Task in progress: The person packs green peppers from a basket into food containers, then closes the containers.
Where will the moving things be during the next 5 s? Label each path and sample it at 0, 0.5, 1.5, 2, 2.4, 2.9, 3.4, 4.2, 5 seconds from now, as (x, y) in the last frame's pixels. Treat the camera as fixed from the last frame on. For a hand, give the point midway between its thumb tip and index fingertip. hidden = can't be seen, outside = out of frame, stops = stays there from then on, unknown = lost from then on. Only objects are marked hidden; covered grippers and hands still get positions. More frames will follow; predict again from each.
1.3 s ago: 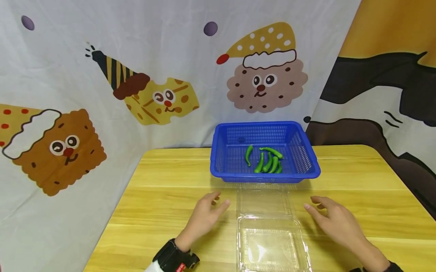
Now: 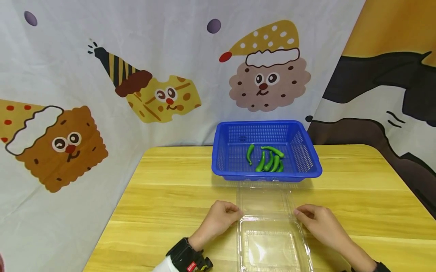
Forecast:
clear plastic clamshell container: (268, 228) (268, 229) (267, 233) (264, 228) (258, 219) (253, 211) (248, 210) (245, 210) (245, 211)
left hand: (245, 216) (244, 219) (241, 226) (237, 219) (234, 211) (228, 206) (223, 205) (220, 204) (219, 202)
right hand: (295, 213) (296, 214) (297, 222) (293, 215) (286, 205) (278, 197) (274, 191) (288, 152) (278, 157)

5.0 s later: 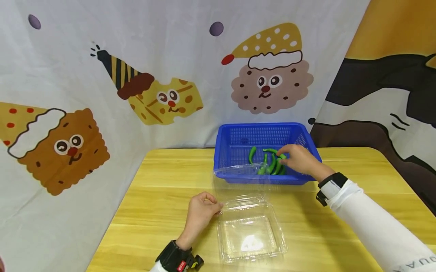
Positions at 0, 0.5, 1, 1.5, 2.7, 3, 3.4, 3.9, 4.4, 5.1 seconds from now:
green pepper: (283, 171) (283, 171) (279, 171) (276, 171) (276, 154) (274, 156) (269, 168) (257, 188) (241, 211) (239, 221)
right hand: (280, 159) (279, 171) (282, 174) (284, 174) (280, 159) (278, 163) (271, 173) (256, 193) (242, 216) (245, 224)

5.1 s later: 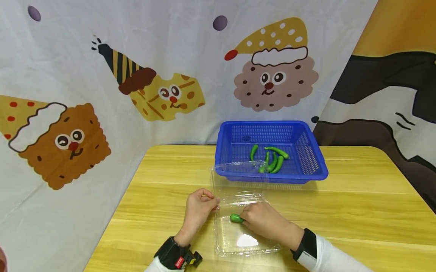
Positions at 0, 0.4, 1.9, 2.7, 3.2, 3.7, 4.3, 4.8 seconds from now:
right hand: (246, 222) (246, 222) (254, 183) (273, 142) (278, 153) (282, 158) (282, 162) (284, 163)

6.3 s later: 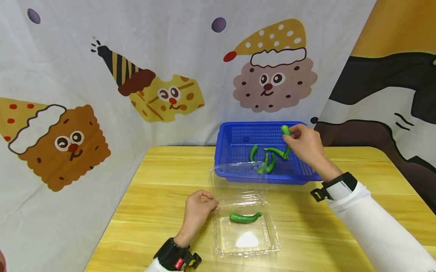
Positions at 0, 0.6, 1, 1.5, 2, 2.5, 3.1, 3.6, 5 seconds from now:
green pepper: (287, 141) (274, 146) (261, 163) (245, 202) (240, 222) (238, 228) (239, 227) (239, 227) (246, 226)
right hand: (289, 133) (272, 142) (259, 166) (242, 205) (241, 228) (242, 232) (242, 231) (243, 231) (260, 149)

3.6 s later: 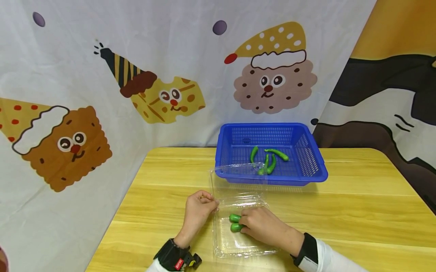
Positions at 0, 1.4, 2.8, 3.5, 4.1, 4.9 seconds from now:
pair of green peppers: (268, 166) (268, 166) (266, 169) (263, 169) (266, 166) (274, 150)
right hand: (243, 232) (260, 150) (270, 168) (271, 171) (273, 172) (276, 154)

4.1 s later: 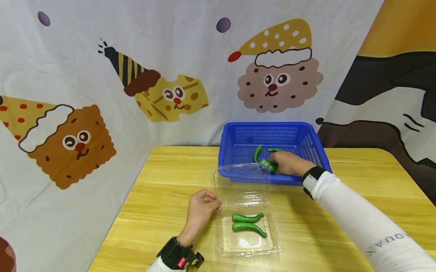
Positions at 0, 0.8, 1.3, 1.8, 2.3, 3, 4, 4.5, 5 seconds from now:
pair of green peppers: (270, 165) (278, 150) (280, 148) (282, 153) (276, 166) (255, 196) (245, 234) (246, 236) (246, 238)
right hand: (276, 172) (280, 154) (280, 152) (280, 157) (273, 171) (255, 199) (246, 238) (247, 242) (248, 243)

